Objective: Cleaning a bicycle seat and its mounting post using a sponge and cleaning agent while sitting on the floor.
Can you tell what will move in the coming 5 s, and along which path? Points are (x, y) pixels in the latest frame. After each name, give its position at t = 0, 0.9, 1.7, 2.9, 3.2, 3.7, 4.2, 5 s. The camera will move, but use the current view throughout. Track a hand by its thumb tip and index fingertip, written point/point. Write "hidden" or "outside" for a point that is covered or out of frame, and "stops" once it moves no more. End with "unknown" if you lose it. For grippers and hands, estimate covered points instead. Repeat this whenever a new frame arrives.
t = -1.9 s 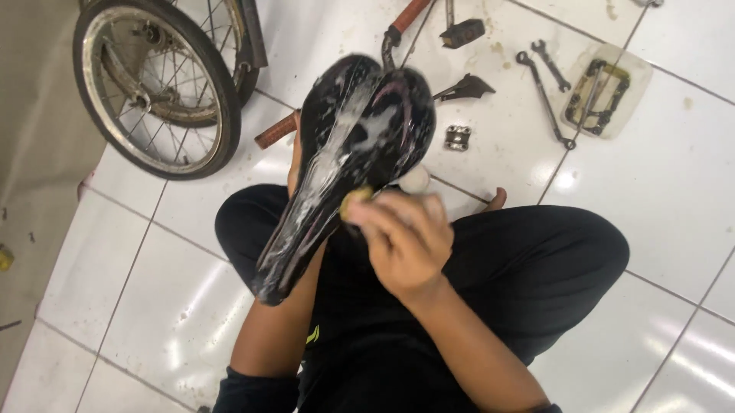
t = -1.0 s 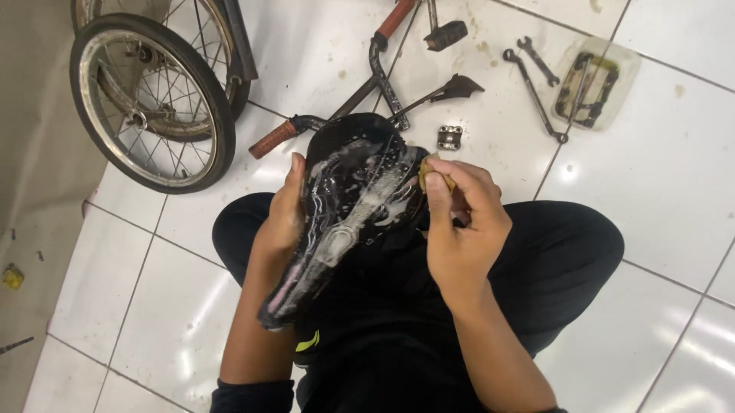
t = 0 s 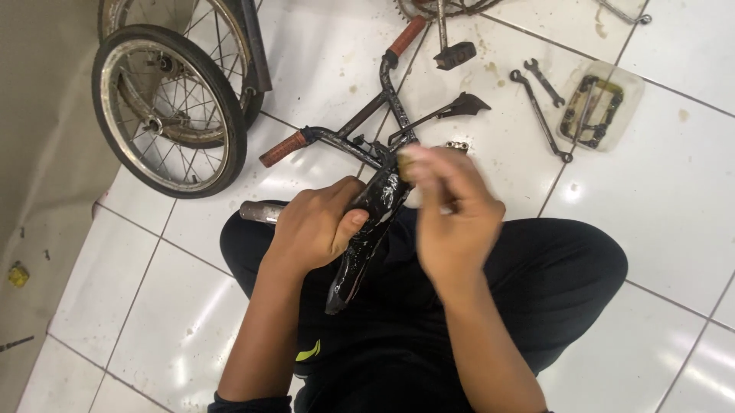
black bicycle seat with metal post: (373, 212) (372, 144) (344, 154) (301, 143) (323, 139) (378, 174) (366, 208) (361, 229)
small yellow sponge: (407, 166) (362, 189) (356, 192) (435, 191) (409, 205) (392, 191) (380, 223) (400, 207)
left hand: (363, 204)/(359, 197) (348, 173)/(367, 169) (329, 197)/(326, 173) (257, 182)/(294, 177) (270, 153)/(318, 137) (327, 151)/(366, 153) (318, 181)/(346, 180) (325, 207)/(341, 232)
right hand: (416, 159)/(416, 145) (362, 184)/(357, 169) (370, 189)/(366, 187) (424, 195)/(429, 187) (405, 211)/(404, 202) (389, 205)/(386, 201) (390, 228)/(389, 225) (403, 210)/(401, 202)

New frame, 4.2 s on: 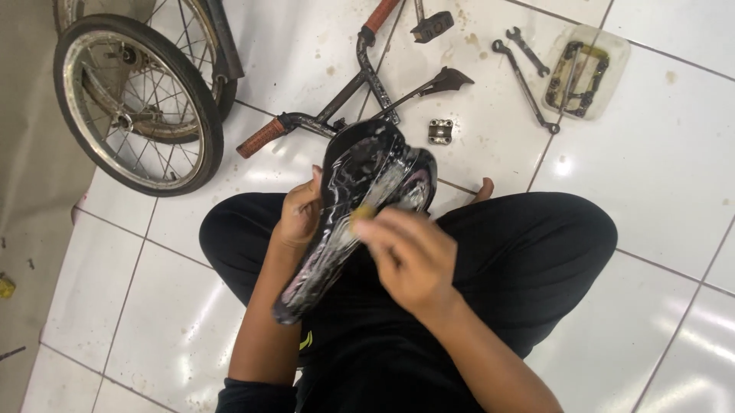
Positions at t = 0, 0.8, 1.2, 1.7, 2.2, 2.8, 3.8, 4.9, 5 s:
black bicycle seat with metal post: (356, 201) (351, 222) (352, 244) (364, 223) (347, 204) (329, 157) (336, 136) (326, 127) (326, 124)
small yellow sponge: (363, 216) (381, 199) (345, 207) (390, 163) (401, 153) (356, 200) (345, 177) (336, 147) (338, 152)
left hand: (305, 175)/(334, 173) (313, 202)/(330, 226) (341, 215)/(364, 224) (338, 204)/(361, 215) (297, 188)/(330, 182) (278, 150)/(316, 134) (285, 126)/(332, 113) (281, 133)/(311, 113) (278, 129)/(313, 109)
right hand: (373, 220)/(372, 217) (385, 201)/(381, 194) (360, 211)/(356, 208) (385, 173)/(383, 170) (401, 160)/(400, 155) (354, 201)/(354, 195) (350, 182)/(344, 175) (345, 157)/(330, 150) (343, 164)/(331, 158)

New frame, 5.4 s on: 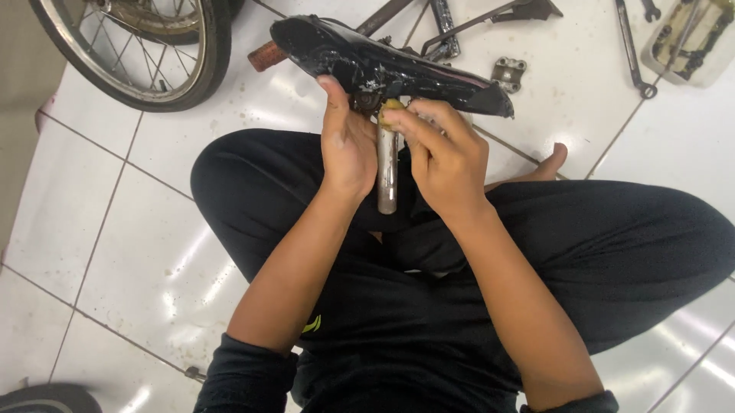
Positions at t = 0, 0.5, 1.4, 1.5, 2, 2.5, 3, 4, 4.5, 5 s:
black bicycle seat with metal post: (385, 72) (382, 68) (387, 96) (381, 100) (364, 98) (348, 94) (346, 83) (376, 78) (373, 77) (399, 57)
small yellow sponge: (390, 112) (386, 116) (385, 131) (385, 133) (384, 142) (373, 147) (370, 145) (390, 117) (403, 127) (441, 127)
left hand: (319, 82)/(372, 53) (315, 83)/(371, 54) (319, 87)/(385, 78) (323, 97)/(385, 91) (331, 91)/(395, 98) (298, 83)/(377, 70) (278, 92)/(356, 68) (321, 85)/(357, 57) (332, 101)/(372, 73) (408, 142)/(424, 80)
right hand: (401, 128)/(389, 118) (404, 132)/(390, 123) (416, 137)/(406, 134) (409, 132)/(402, 132) (394, 151)/(385, 149) (378, 157)/(372, 154) (381, 155)/(379, 143) (395, 128)/(387, 118) (398, 135)/(398, 113) (411, 160)/(443, 110)

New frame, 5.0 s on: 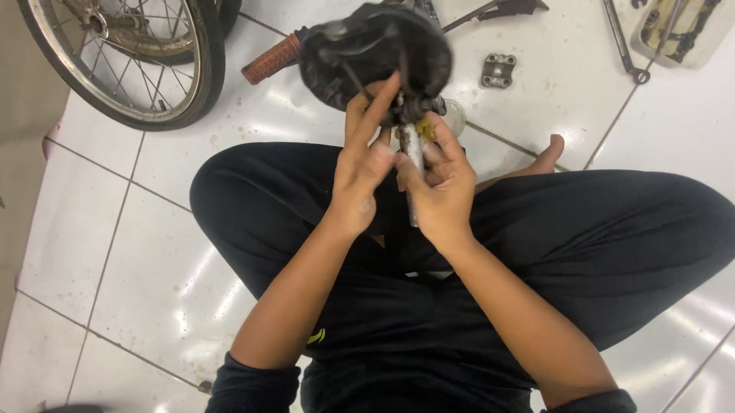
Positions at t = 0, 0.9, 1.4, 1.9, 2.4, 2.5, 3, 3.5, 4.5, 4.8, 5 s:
black bicycle seat with metal post: (377, 63) (370, 101) (369, 69) (369, 64) (383, 76) (396, 88) (418, 109) (385, 100) (415, 100) (395, 91) (363, 74)
small yellow sponge: (426, 128) (429, 151) (391, 167) (369, 191) (372, 222) (371, 228) (369, 222) (374, 238) (391, 230) (373, 189) (367, 206)
left hand: (390, 146)/(402, 84) (408, 182)/(415, 117) (365, 118)/(363, 90) (364, 103)/(358, 76) (360, 110)/(364, 88) (379, 119)/(377, 105) (415, 142)/(385, 108) (400, 126)/(355, 88) (414, 133)/(383, 109) (406, 125)/(369, 84) (378, 96)/(337, 65)
right hand: (399, 164)/(427, 112) (406, 190)/(424, 132) (396, 170)/(387, 157) (374, 183)/(373, 173) (385, 213)/(376, 215) (387, 220)/(376, 221) (391, 225)/(381, 219) (389, 240)/(386, 232) (404, 235)/(407, 226) (391, 199)/(391, 184) (382, 213)/(381, 201)

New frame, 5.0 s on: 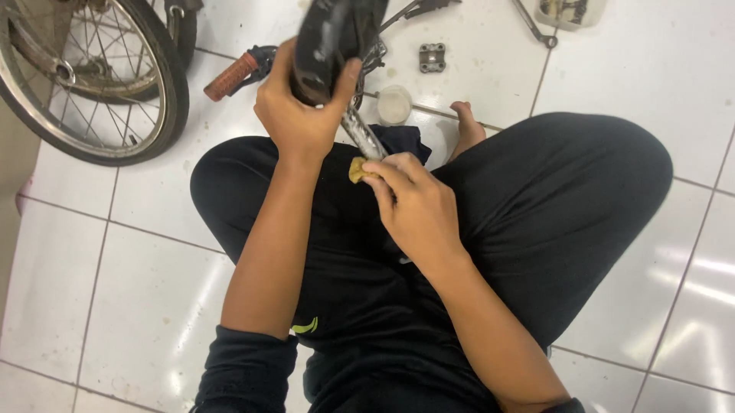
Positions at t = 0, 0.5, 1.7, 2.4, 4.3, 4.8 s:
black bicycle seat with metal post: (338, 48) (247, 28) (334, 15) (399, 34) (491, 32) (485, 31)
small yellow sponge: (357, 170) (354, 85) (391, 105) (400, 123) (466, 98) (456, 97)
left hand: (354, 66)/(315, 43) (286, 49)/(279, 38) (339, 53)/(321, 22) (387, 59)/(382, 39) (216, 192)/(184, 164) unknown
right hand: (372, 174)/(369, 163) (370, 89)/(376, 84) (387, 111)/(393, 96) (389, 125)/(373, 126) (444, 86)/(443, 89) (436, 88)/(434, 90)

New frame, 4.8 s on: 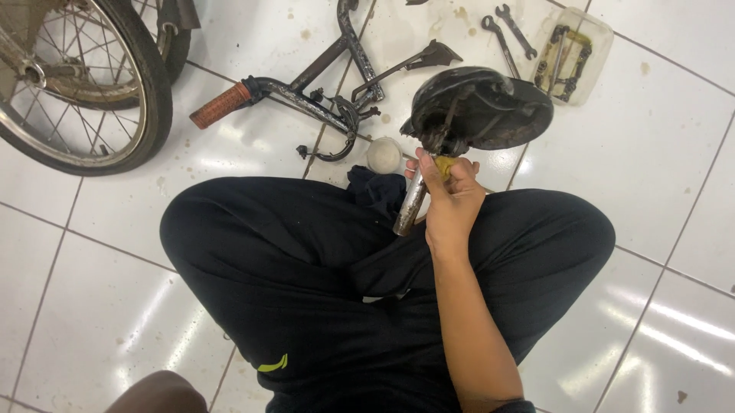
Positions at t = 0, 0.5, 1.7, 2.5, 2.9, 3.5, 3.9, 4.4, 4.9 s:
black bicycle seat with metal post: (475, 112) (456, 119) (374, 109) (321, 67) (279, 61) (296, 68) (301, 77) (330, 97) (320, 89)
small yellow sponge: (444, 166) (428, 177) (366, 166) (393, 178) (402, 172) (402, 159) (389, 196) (377, 200) (388, 180)
right hand: (426, 156)/(424, 156) (405, 175)/(398, 180) (370, 169)/(367, 154) (395, 174)/(391, 167) (411, 162)/(395, 165) (403, 162)/(402, 156) (388, 196)/(387, 187) (378, 200)/(375, 196) (395, 182)/(393, 184)

